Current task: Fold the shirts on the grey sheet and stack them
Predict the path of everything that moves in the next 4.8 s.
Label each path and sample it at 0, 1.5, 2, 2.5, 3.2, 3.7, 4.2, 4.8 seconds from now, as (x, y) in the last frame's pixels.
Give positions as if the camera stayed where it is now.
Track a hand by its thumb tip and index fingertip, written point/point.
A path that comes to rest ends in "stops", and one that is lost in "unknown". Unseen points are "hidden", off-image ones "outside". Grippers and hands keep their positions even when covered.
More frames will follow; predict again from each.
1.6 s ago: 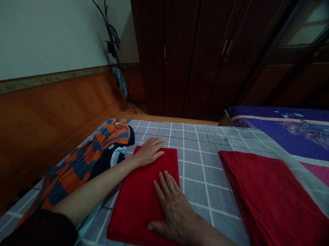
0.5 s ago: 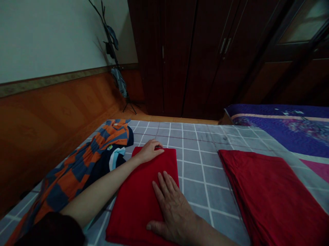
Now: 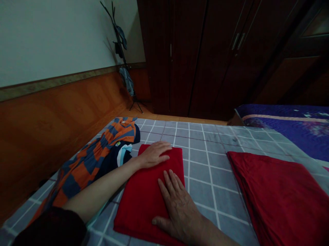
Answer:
folded red shirt: (152, 191) (153, 191) (155, 185) (180, 189) (301, 220) (302, 223) (300, 222) (287, 214)
left hand: (165, 152)/(167, 149) (131, 182)/(130, 172) (147, 160)/(144, 160) (169, 156)/(167, 149) (269, 176)/(257, 163) (271, 177)/(260, 161) (260, 172)/(247, 147) (275, 197)/(262, 163)
right hand: (154, 222)/(158, 181) (178, 179)/(179, 162) (175, 213)/(177, 190) outside/(214, 199) outside outside outside outside

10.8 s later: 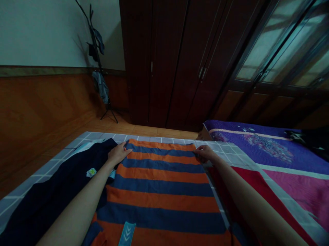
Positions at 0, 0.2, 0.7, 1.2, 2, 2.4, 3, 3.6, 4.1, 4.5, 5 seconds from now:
orange and blue striped shirt: (162, 195) (158, 193) (160, 189) (161, 187) (160, 190) (161, 190) (161, 190) (161, 191) (163, 188) (163, 188) (160, 191)
left hand: (131, 149)/(128, 144) (130, 147)/(128, 144) (125, 144)/(125, 143) (125, 141)/(124, 142) (124, 144)/(128, 140) (129, 146)/(128, 136) (131, 148)/(127, 137) (128, 146)/(121, 136) (125, 155)/(123, 152) (124, 147)/(123, 147) (126, 145)/(123, 146)
right hand: (192, 153)/(196, 154) (192, 149)/(196, 152) (194, 147)/(194, 150) (196, 146)/(196, 146) (193, 146)/(193, 143) (192, 145)/(193, 146) (195, 145)/(194, 146) (193, 147)/(195, 149) (197, 150)/(198, 154) (195, 146)/(195, 148) (193, 148)/(194, 149)

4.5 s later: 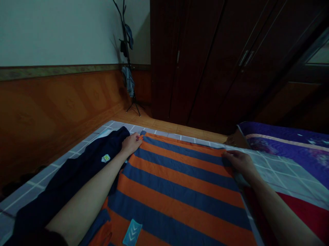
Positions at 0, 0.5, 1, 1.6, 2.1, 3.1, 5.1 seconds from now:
orange and blue striped shirt: (177, 193) (173, 195) (172, 197) (175, 201) (171, 199) (174, 218) outside
navy shirt with light blue trim: (72, 176) (72, 176) (72, 176) (72, 176) (72, 176) (31, 231) (101, 176)
left hand: (141, 140)/(140, 140) (142, 138)/(140, 138) (139, 135)/(138, 136) (150, 143)/(151, 135) (151, 144)/(153, 137) (93, 170)/(105, 165) unknown
right hand: (224, 153)/(224, 154) (222, 154)/(223, 155) (226, 150)/(229, 149) (209, 159)/(214, 152) (176, 145)/(181, 138) outside/(133, 216) unknown

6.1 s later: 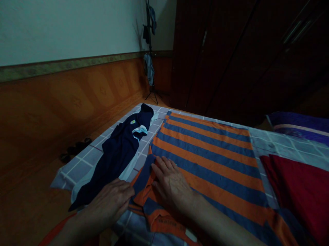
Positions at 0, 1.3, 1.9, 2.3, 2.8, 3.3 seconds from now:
orange and blue striped shirt: (200, 171) (183, 166) (190, 167) (186, 166) stops
right hand: (154, 183)/(152, 166) outside outside outside outside outside

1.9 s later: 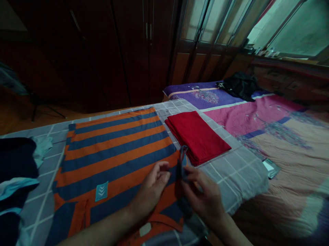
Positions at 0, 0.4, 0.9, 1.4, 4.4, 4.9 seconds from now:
orange and blue striped shirt: (121, 171) (119, 171) (118, 170) (117, 170) (126, 178) (121, 162)
left hand: (169, 173)/(171, 167) (164, 175)/(160, 153) (169, 190)/(178, 189) (169, 184)/(178, 180) outside unknown
right hand: (187, 181)/(186, 183) (183, 195)/(175, 186) (202, 193)/(196, 192) (189, 180)/(180, 175) (187, 193)/(174, 197) unknown

